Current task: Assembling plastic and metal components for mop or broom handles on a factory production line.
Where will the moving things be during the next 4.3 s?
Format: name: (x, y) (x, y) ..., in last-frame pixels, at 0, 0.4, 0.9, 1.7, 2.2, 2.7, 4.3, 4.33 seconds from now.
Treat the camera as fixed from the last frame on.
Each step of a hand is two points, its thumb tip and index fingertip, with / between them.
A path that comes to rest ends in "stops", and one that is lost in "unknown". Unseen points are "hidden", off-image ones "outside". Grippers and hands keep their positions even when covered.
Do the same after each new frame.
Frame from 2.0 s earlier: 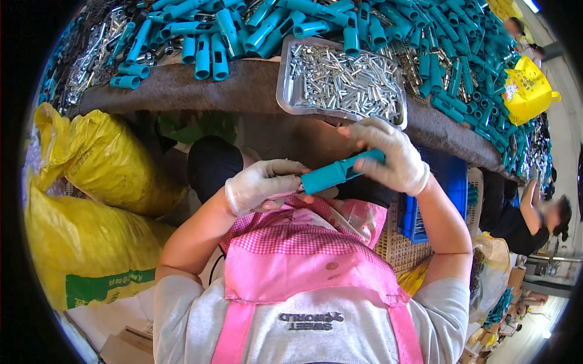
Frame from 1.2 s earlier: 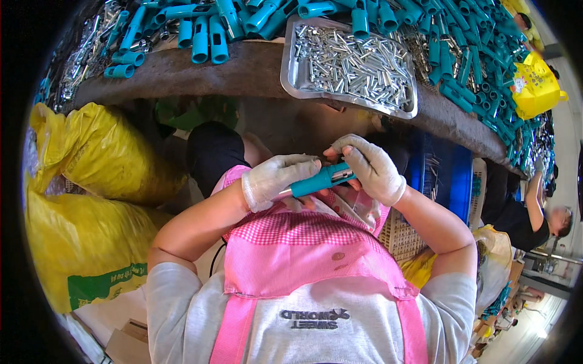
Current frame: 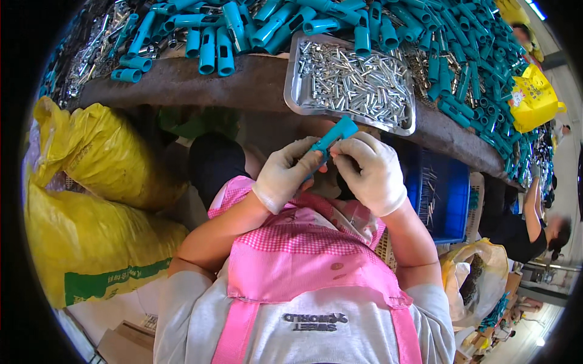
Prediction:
teal slotted plastic tube: (330, 142) (322, 145) (309, 153) (270, 121) (270, 123) (278, 121) (284, 150) (281, 152)
silver metal tube insert: hidden hidden hidden (263, 182) (269, 183) (272, 182) (279, 204) (277, 205)
small metal pin: hidden hidden hidden hidden (310, 67) (297, 108) hidden hidden
left hand: (318, 153)/(325, 148) (314, 164)/(313, 145) (306, 203)/(295, 149) (260, 117)/(281, 124) (261, 119)/(277, 127) (265, 119)/(283, 119) (281, 145)/(291, 147) (276, 146)/(286, 149)
right hand: (338, 157)/(340, 152) (329, 163)/(331, 161) (305, 162)/(309, 146) (313, 70)/(314, 66) (312, 70)/(312, 65) (307, 118)/(302, 110) (316, 59)/(319, 53) (316, 58)/(318, 52)

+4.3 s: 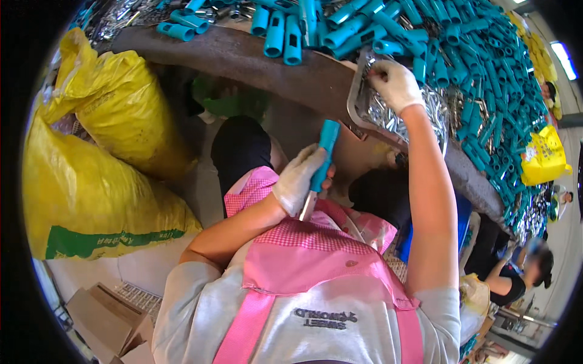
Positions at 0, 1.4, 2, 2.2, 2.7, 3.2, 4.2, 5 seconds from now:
teal slotted plastic tube: (323, 156) (336, 139) (222, 10) outside outside outside (271, 1) (319, 69)
silver metal tube insert: (308, 206) (317, 195) (240, 55) (229, 19) (222, 27) (226, 23) (231, 33) hidden
black plastic sleeve: hidden hidden hidden hidden hidden outside outside (394, 70)
left hand: (322, 149)/(328, 154) (324, 134)/(349, 145) (214, 5)/(236, 6) outside outside/(272, 1) outside outside/(286, 9) (319, 74)/(316, 65)
right hand: (373, 76)/(375, 70) (334, 190)/(328, 163) (324, 11)/outside outside outside outside outside (402, 68)/(391, 48)

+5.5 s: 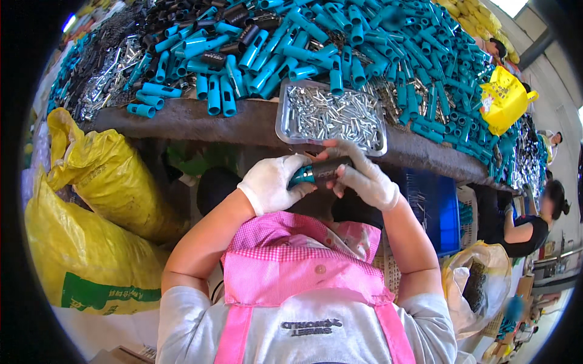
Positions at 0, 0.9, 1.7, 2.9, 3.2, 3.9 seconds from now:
teal slotted plastic tube: (304, 175) (306, 191) (315, 190) (297, 147) (295, 150) (307, 159)
black plastic sleeve: (330, 171) (318, 184) (329, 184) (295, 152) (294, 155) (302, 162)
metal coil spring: hidden hidden (355, 174) (299, 138) (299, 141) (315, 150)
left hand: (310, 190)/(307, 167) (321, 200)/(312, 177) (329, 197)/(327, 174) (318, 164)/(303, 157) (315, 168)/(303, 157) (319, 177)/(311, 161)
right hand: (341, 168)/(330, 146) (399, 130)/(404, 127) (360, 179)/(354, 170) (347, 8)/(353, 7) (389, 22)/(388, 22) (405, 31)/(412, 35)

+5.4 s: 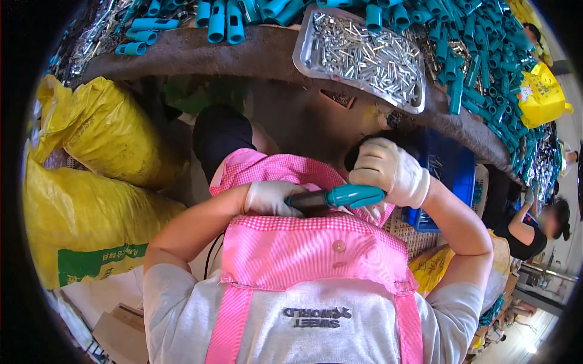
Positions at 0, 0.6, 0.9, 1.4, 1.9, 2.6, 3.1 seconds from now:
teal slotted plastic tube: hidden hidden hidden hidden hidden (301, 56) (318, 82)
silver metal tube insert: hidden hidden hidden hidden hidden (265, 16) (313, 39)
black plastic sleeve: (308, 200) (295, 151) (283, 140) (302, 155) (329, 173) (340, 101) (320, 117)
teal pistol-grip handle: (355, 196) (367, 146) (355, 126) (361, 142) (388, 167) (384, 137) (327, 153)
left hand: (301, 223)/(316, 209) (288, 169)/(293, 144) (293, 166)/(294, 136) (304, 179)/(304, 147) (311, 186)/(322, 157) (314, 43)/(309, 17) (304, 52)/(324, 58)
right hand: (365, 195)/(356, 181) (397, 154)/(367, 131) (406, 143)/(386, 117) (427, 124)/(408, 102) (442, 124)/(452, 83) (346, 153)/(364, 112) (468, 65)/(466, 60)

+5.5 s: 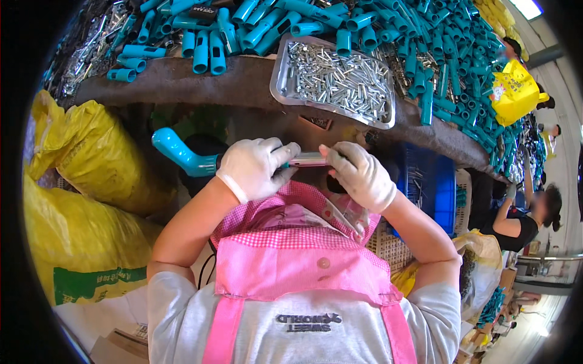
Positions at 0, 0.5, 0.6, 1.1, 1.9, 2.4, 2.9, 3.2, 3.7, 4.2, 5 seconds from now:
teal slotted plastic tube: (281, 164) (278, 169) (274, 166) (252, 149) hidden hidden hidden hidden hidden (388, 328) (366, 344)
silver metal tube insert: (308, 159) (305, 166) (309, 167) (216, 114) hidden hidden hidden hidden hidden (382, 324) (370, 338)
black plastic sleeve: (221, 165) (216, 167) (218, 165) (276, 171) (290, 189) (278, 189) hidden hidden hidden (395, 333) (364, 349)
teal pistol-grip handle: (180, 155) (174, 157) (169, 155) (279, 191) (309, 208) (295, 205) (299, 193) (303, 182) (313, 155) (404, 343) (306, 338)
silver metal nozzle tip: (330, 159) (326, 165) (330, 167) (186, 84) hidden hidden hidden hidden hidden (378, 322) (372, 335)
left hand: (289, 172)/(296, 154) (283, 176)/(287, 157) (282, 176)/(287, 158) (235, 137)/(246, 126) (296, 205)/(297, 206) (294, 197)/(295, 200) (294, 162)/(293, 162) (287, 165)/(282, 170) (267, 168)/(270, 166) (247, 153)/(248, 156) (236, 65)/(245, 64)
right hand: (336, 165)/(327, 157) (330, 158)/(322, 148) (329, 160)/(319, 163) (297, 207)/(298, 158) (308, 217)/(311, 196) (309, 208)/(310, 192) (288, 188)/(293, 184) (292, 190)/(294, 191) (299, 192)/(300, 187) (381, 353)/(381, 353) (292, 331)/(288, 331)

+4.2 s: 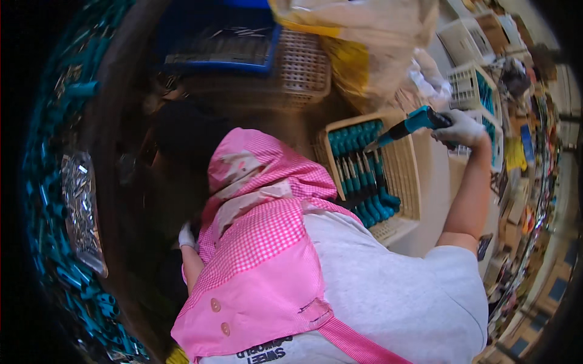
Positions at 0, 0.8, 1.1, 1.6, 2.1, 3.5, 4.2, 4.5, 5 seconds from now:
teal slotted plastic tube: (384, 139) (408, 158) (411, 158) (411, 158) (411, 158) hidden hidden hidden hidden
silver metal tube insert: (373, 146) (403, 147) (405, 148) (405, 148) (405, 148) hidden hidden hidden hidden
black plastic sleeve: (399, 131) (412, 166) (415, 167) (415, 167) (415, 167) hidden hidden hidden hidden
teal pistol-grip handle: (426, 119) (391, 191) (385, 186) (398, 197) (398, 197) hidden hidden hidden hidden
silver metal nozzle tip: (367, 149) (400, 139) (401, 141) (401, 141) (401, 141) hidden hidden hidden hidden
slim metal valve rod: hidden hidden hidden hidden hidden hidden (51, 93) (63, 101) (83, 158)
left hand: (187, 220)/(191, 217) (112, 255)/(111, 242) (97, 269)/(103, 255) (100, 274)/(102, 260) (118, 229)/(111, 230) (159, 222)/(160, 210) (119, 321)/(119, 327) (115, 311)/(117, 318) (115, 329)/(117, 333)
right hand: (434, 140)/(435, 136) (384, 192)/(384, 195) (376, 192)/(382, 194) (388, 206)/(390, 211) (390, 200)/(389, 198) (63, 127)/(64, 123) unknown

